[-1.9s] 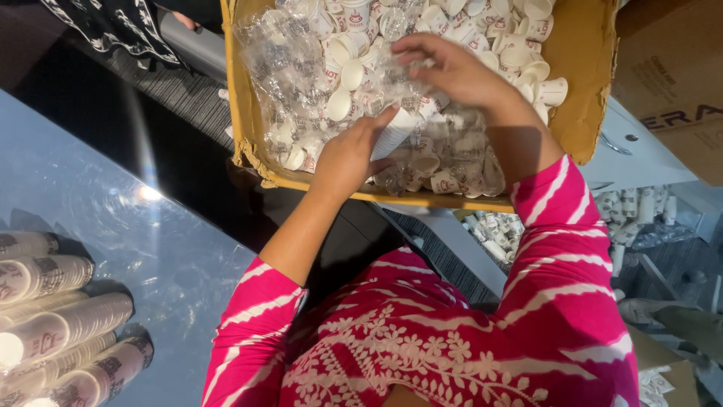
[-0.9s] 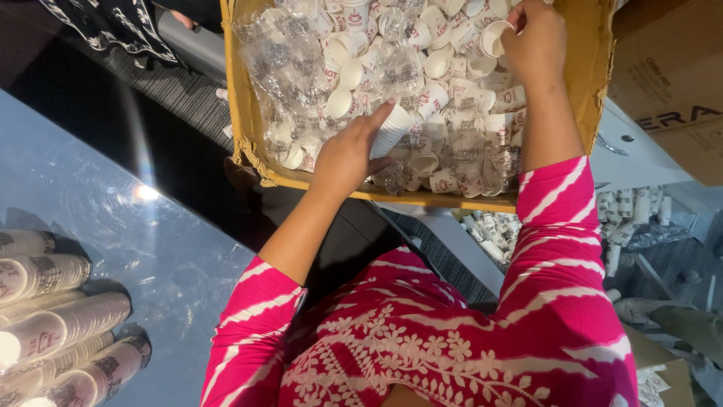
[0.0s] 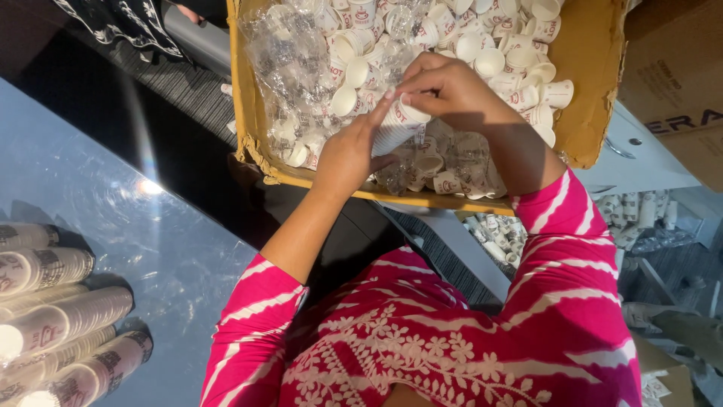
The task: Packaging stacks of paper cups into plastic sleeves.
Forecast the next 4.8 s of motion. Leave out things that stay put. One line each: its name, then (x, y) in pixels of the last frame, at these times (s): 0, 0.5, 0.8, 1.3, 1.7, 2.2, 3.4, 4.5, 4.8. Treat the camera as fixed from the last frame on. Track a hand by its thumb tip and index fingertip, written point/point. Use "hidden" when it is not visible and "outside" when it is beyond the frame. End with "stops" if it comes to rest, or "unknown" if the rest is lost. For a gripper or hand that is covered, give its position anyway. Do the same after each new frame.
tall stack of white paper cups: (391, 131) (391, 129) (389, 129) (382, 116) (369, 110) (381, 83) (220, 30) outside outside
clear plastic sleeve: hidden hidden hidden hidden hidden hidden (172, 326) outside outside
white printed paper cup: hidden (448, 67) (467, 55) (401, 89) hidden hidden hidden hidden hidden
left hand: (396, 164)/(391, 95) (392, 160)/(390, 97) (392, 160)/(389, 96) (392, 147)/(360, 87) (378, 137)/(319, 70) (329, 102)/(312, 83) (138, 352)/(118, 340) outside outside
right hand: (405, 100)/(394, 92) (448, 91)/(445, 75) (465, 70)/(468, 46) (416, 99)/(407, 68) (393, 153)/(371, 68) (372, 117)/(408, 18) (237, 75)/(224, 36) outside outside

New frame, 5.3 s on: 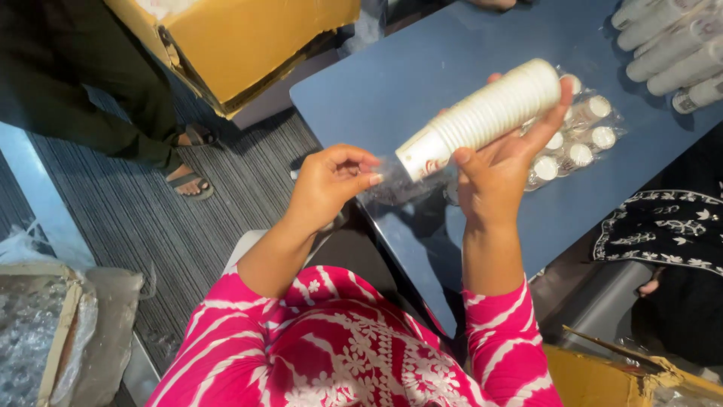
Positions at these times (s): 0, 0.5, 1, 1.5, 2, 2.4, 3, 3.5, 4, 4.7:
tall stack of white paper cups: (483, 119) (463, 146) (472, 157) (479, 164) (450, 162) (433, 159) (375, 157) (357, 160) (371, 158) (372, 169)
clear plastic sleeve: (393, 184) (381, 200) (392, 198) (399, 187) (385, 195) (371, 206) (340, 206) (359, 167) (370, 158) (372, 169)
left hand: (376, 181)/(375, 162) (380, 186)/(380, 167) (390, 186)/(391, 158) (399, 190)/(395, 148) (396, 200)/(376, 130) (389, 192)/(370, 125) (381, 196)/(382, 143) (373, 189)/(366, 129) (361, 178)/(341, 107) (370, 201)/(350, 157)
right hand: (453, 152)/(572, 84) (419, 177)/(531, 136) (421, 186)/(542, 165) (429, 193)/(554, 172) (411, 196)/(522, 157) (397, 203)/(501, 144) (389, 178)/(413, 121) (369, 186)/(379, 148) (386, 160)/(389, 149) (387, 158)/(394, 153)

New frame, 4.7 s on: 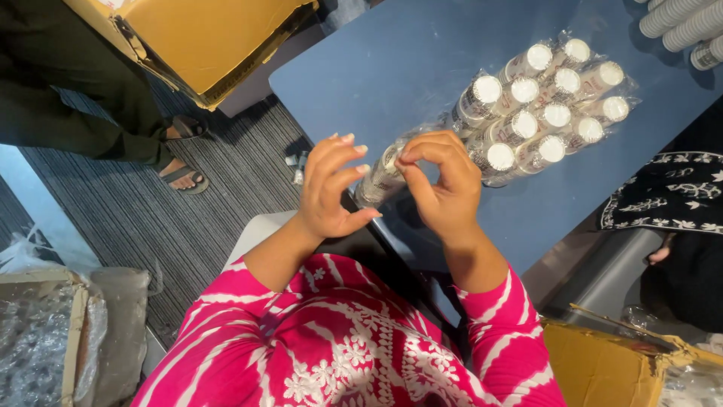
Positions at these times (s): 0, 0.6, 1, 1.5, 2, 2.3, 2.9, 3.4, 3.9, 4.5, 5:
tall stack of white paper cups: (384, 177) (370, 179) (381, 208) (388, 221) (377, 220) (365, 177) (403, 67) (479, 84) (491, 90) (496, 85) (495, 79)
clear plastic sleeve: (384, 177) (376, 168) (381, 206) (388, 221) (377, 220) (365, 177) (403, 67) (479, 84) (491, 90) (496, 85) (495, 79)
left hand: (383, 210)/(359, 165) (383, 194)/(365, 170) (391, 189)/(378, 178) (403, 178)/(394, 184) (365, 135)/(374, 131) (314, 150)/(359, 121) (407, 100)/(382, 55) (457, 100)/(470, 68) (468, 78)/(483, 72) (469, 72)/(489, 75) (465, 75)/(484, 68)
right hand: (401, 162)/(409, 160) (456, 191)/(487, 168) (382, 206)/(412, 183) (406, 174)/(404, 156) (384, 152)/(386, 135) (394, 138)/(386, 135) (475, 278)/(443, 251) (602, 193)/(599, 183) (608, 169)/(595, 145) (605, 157)/(580, 130) (639, 105)/(583, 86)

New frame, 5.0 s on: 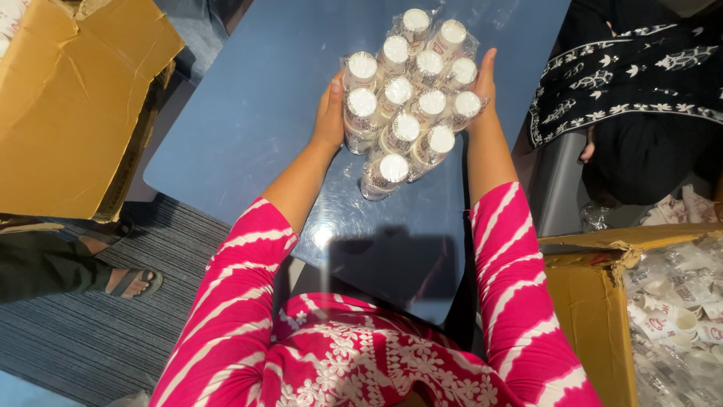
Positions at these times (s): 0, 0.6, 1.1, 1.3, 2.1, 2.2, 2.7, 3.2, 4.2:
plastic-wrapped stack of cups: (383, 177) (383, 177) (383, 177) (383, 177) (383, 177) (383, 177) (423, 216) (496, 190) (458, 255)
plastic-wrapped stack of cups: (430, 151) (430, 151) (430, 151) (430, 151) (430, 151) (430, 151) (430, 151) (549, 129) (511, 81)
left hand: (334, 81)/(353, 65) (335, 81)/(353, 65) (339, 81)/(361, 70) (339, 82)/(361, 70) (339, 82)/(356, 66) (340, 80)/(357, 64) (336, 79)/(352, 62) (340, 78)/(358, 63) (452, 281)/(470, 235)
right hand: (500, 49)/(450, 47) (516, 11)/(459, 12) outside/(435, 11) (500, 9)/(440, 18) (476, 190)/(476, 167) (412, 213)/(441, 171) (409, 216)/(423, 193) (538, 132)/(572, 128) (476, 118)/(505, 99)

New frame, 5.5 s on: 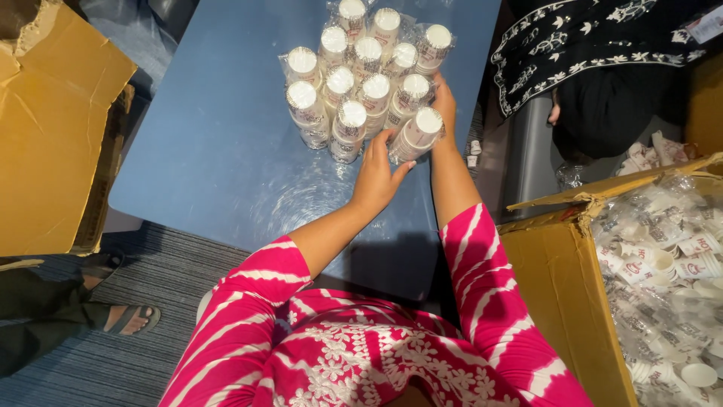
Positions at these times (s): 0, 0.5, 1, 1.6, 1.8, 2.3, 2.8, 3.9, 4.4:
plastic-wrapped stack of cups: (415, 137) (413, 137) (430, 120) (424, 91) stops
left hand: (411, 164)/(390, 128) (409, 165)/(391, 130) (409, 170)/(400, 133) (407, 175)/(402, 143) (407, 173)/(403, 144) (437, 204)/(442, 187) (663, 291)/(693, 280) (589, 286)/(622, 266) (600, 276)/(623, 239)
right hand: (427, 74)/(422, 64) (427, 160)/(434, 125) (415, 153)/(438, 122) (423, 128)/(434, 105) (439, 123)/(453, 97) outside (641, 295)/(656, 285) (657, 282)/(661, 276) (610, 262)/(652, 242)

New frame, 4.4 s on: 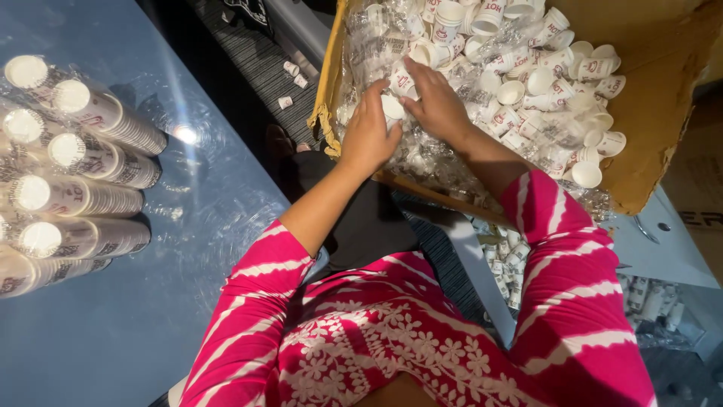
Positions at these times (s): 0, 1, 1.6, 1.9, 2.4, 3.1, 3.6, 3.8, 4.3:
left hand: (399, 122)/(380, 80) (393, 115)/(376, 76) (400, 123)/(379, 75) (403, 126)/(395, 94) (405, 128)/(400, 98) (407, 130)/(400, 96) (408, 123)/(394, 78) (400, 112)/(384, 80) (403, 119)/(377, 71)
right hand: (402, 99)/(408, 55) (399, 119)/(394, 92) (403, 111)/(395, 110) (482, 53)/(477, 44) (456, 70)/(449, 67) (472, 60)/(474, 57) (420, 99)/(421, 88) (410, 109)/(397, 95) (432, 78)/(436, 66)

